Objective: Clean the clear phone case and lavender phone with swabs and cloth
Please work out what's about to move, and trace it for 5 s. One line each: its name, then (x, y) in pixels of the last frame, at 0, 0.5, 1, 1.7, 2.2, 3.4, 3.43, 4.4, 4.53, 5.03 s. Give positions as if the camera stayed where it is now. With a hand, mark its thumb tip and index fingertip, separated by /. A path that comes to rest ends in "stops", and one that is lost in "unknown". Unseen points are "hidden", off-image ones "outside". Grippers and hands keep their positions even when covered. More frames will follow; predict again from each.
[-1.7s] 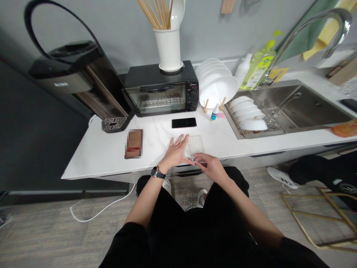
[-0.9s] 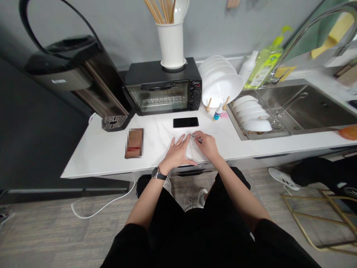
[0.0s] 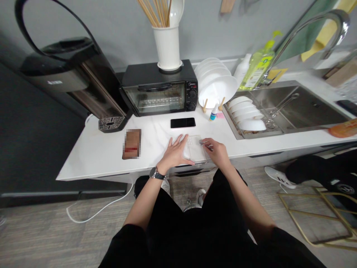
small grey cleaning cloth: (204, 144) (191, 141) (201, 157) (191, 148) (200, 140) (208, 131) (208, 131) (195, 114) (188, 110) (177, 121)
left hand: (194, 163)/(188, 135) (194, 163)/(188, 134) (194, 163)/(188, 135) (195, 163)/(188, 135) (193, 163)/(189, 136) (178, 144)/(174, 141) (178, 144)/(174, 140) (178, 113)/(188, 117) (178, 114)/(188, 118) (176, 114)/(186, 116)
right hand: (205, 147)/(202, 142) (191, 143)/(187, 138) (201, 159)/(198, 155) (191, 149)/(188, 145) (200, 143)/(197, 140) (209, 130)/(209, 127) (209, 130)/(209, 127) (199, 112)/(197, 112) (190, 110)/(188, 111) (177, 124)/(174, 126)

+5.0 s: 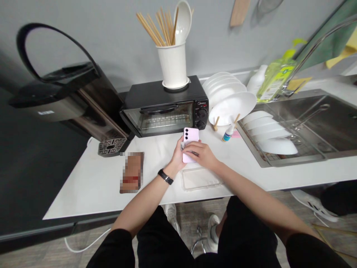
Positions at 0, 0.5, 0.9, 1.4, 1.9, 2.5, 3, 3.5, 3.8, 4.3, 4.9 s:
lavender phone: (191, 144) (192, 147) (197, 151) (186, 141) (192, 146) (190, 144) (191, 146) (194, 147) (186, 142) (191, 146) (190, 145)
small grey cleaning cloth: (186, 147) (198, 138) (201, 130) (184, 154) (198, 137) (186, 150) (197, 137) (189, 143) (183, 155) (199, 137) (185, 154)
left hand: (184, 136)/(196, 139) (186, 137)/(195, 137) (193, 140)/(203, 144) (178, 133)/(191, 134) (186, 137)/(195, 138) (182, 134)/(195, 136) (184, 136)/(195, 136) (187, 136)/(198, 139) (177, 133)/(190, 133) (185, 136)/(196, 136) (184, 135)/(197, 139)
right hand: (186, 152)/(182, 153) (198, 141)/(194, 142) (201, 136)/(200, 132) (187, 158)/(186, 158) (198, 139)/(197, 140) (187, 154)/(187, 155) (198, 141)/(196, 143) (190, 148)/(189, 148) (186, 160)/(185, 161) (199, 139)/(198, 140) (186, 157)/(185, 159)

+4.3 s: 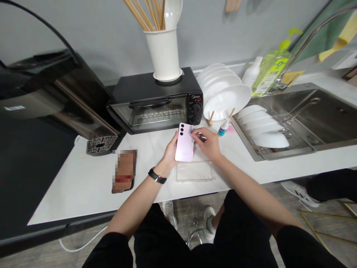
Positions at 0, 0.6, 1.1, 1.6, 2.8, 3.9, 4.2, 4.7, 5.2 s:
lavender phone: (185, 142) (185, 142) (186, 144) (188, 146) (187, 145) (189, 152) (182, 142) (187, 147) (189, 152)
small grey cleaning cloth: (194, 132) (179, 151) (193, 135) (184, 142) (181, 145) (186, 136) (178, 152) (196, 131) (187, 135)
left hand: (179, 132)/(190, 132) (178, 131)/(191, 134) (179, 134)/(191, 135) (183, 134)/(192, 139) (179, 133)/(192, 135) (183, 135)/(193, 138) (174, 132)/(187, 133) (182, 136)/(195, 137) (184, 137)/(193, 140)
right hand: (193, 135)/(192, 136) (180, 154)/(179, 156) (194, 139)/(192, 141) (184, 147)/(184, 147) (182, 149)/(182, 150) (187, 140)/(189, 141) (179, 158)/(182, 159) (196, 135)/(196, 138) (187, 139)/(189, 141)

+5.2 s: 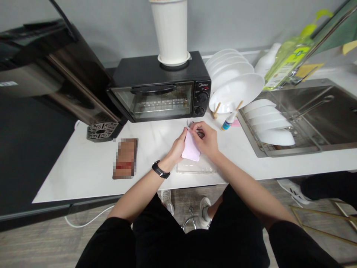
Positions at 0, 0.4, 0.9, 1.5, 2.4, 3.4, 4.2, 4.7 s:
lavender phone: (191, 144) (182, 131) (192, 140) (189, 135) (193, 143) (203, 160) (193, 153) (193, 166)
small grey cleaning cloth: (190, 126) (182, 141) (202, 121) (183, 136) (193, 125) (207, 141) (212, 158) (221, 155)
left hand: (187, 128)/(196, 132) (173, 121)/(188, 121) (188, 128)/(201, 131) (182, 124)/(195, 127) (188, 128)/(199, 133) (205, 177)/(205, 151) (195, 165)/(192, 149) (190, 174)/(193, 163)
right hand: (190, 130)/(192, 132) (185, 145)/(187, 148) (201, 125)/(201, 128) (185, 140)/(184, 143) (192, 130)/(193, 131) (206, 143)/(204, 146) (212, 159)/(214, 156) (220, 158)/(221, 156)

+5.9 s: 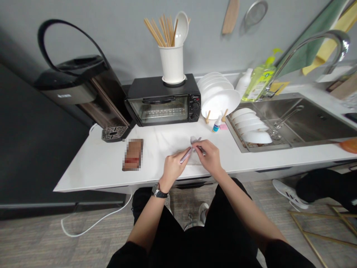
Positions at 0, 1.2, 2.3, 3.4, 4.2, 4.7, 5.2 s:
small grey cleaning cloth: (195, 143) (183, 155) (183, 154) (183, 153) (182, 154) (199, 139) (182, 154)
left hand: (187, 156)/(190, 152) (183, 159)/(186, 160) (182, 157)/(185, 161) (182, 158)/(184, 163) (182, 157)/(183, 161) (186, 157)/(189, 150) (182, 157)/(183, 161)
right hand: (195, 147)/(191, 148) (187, 161)/(182, 162) (185, 161)/(181, 162) (185, 161)/(181, 161) (184, 160)/(181, 161) (200, 140)/(198, 141) (184, 160)/(180, 161)

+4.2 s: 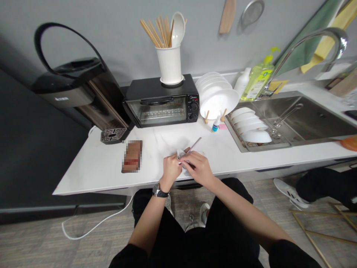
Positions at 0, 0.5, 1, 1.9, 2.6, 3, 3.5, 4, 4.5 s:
small grey cleaning cloth: (181, 155) (198, 140) (181, 155) (181, 155) (197, 146) (185, 157) (202, 141) (189, 151) (195, 146)
left hand: (181, 158)/(182, 162) (185, 158)/(188, 151) (182, 158)/(182, 162) (184, 157)/(183, 163) (188, 157)/(190, 152) (186, 157)/(185, 162) (188, 159)/(191, 151) (188, 154)/(188, 156) (189, 156)/(191, 150)
right hand: (183, 161)/(180, 162) (199, 140)/(197, 141) (183, 161)/(179, 162) (183, 161)/(179, 163) (196, 148)/(194, 149) (186, 162)/(183, 162) (203, 143)/(201, 144) (190, 154)/(186, 156) (196, 148)/(193, 148)

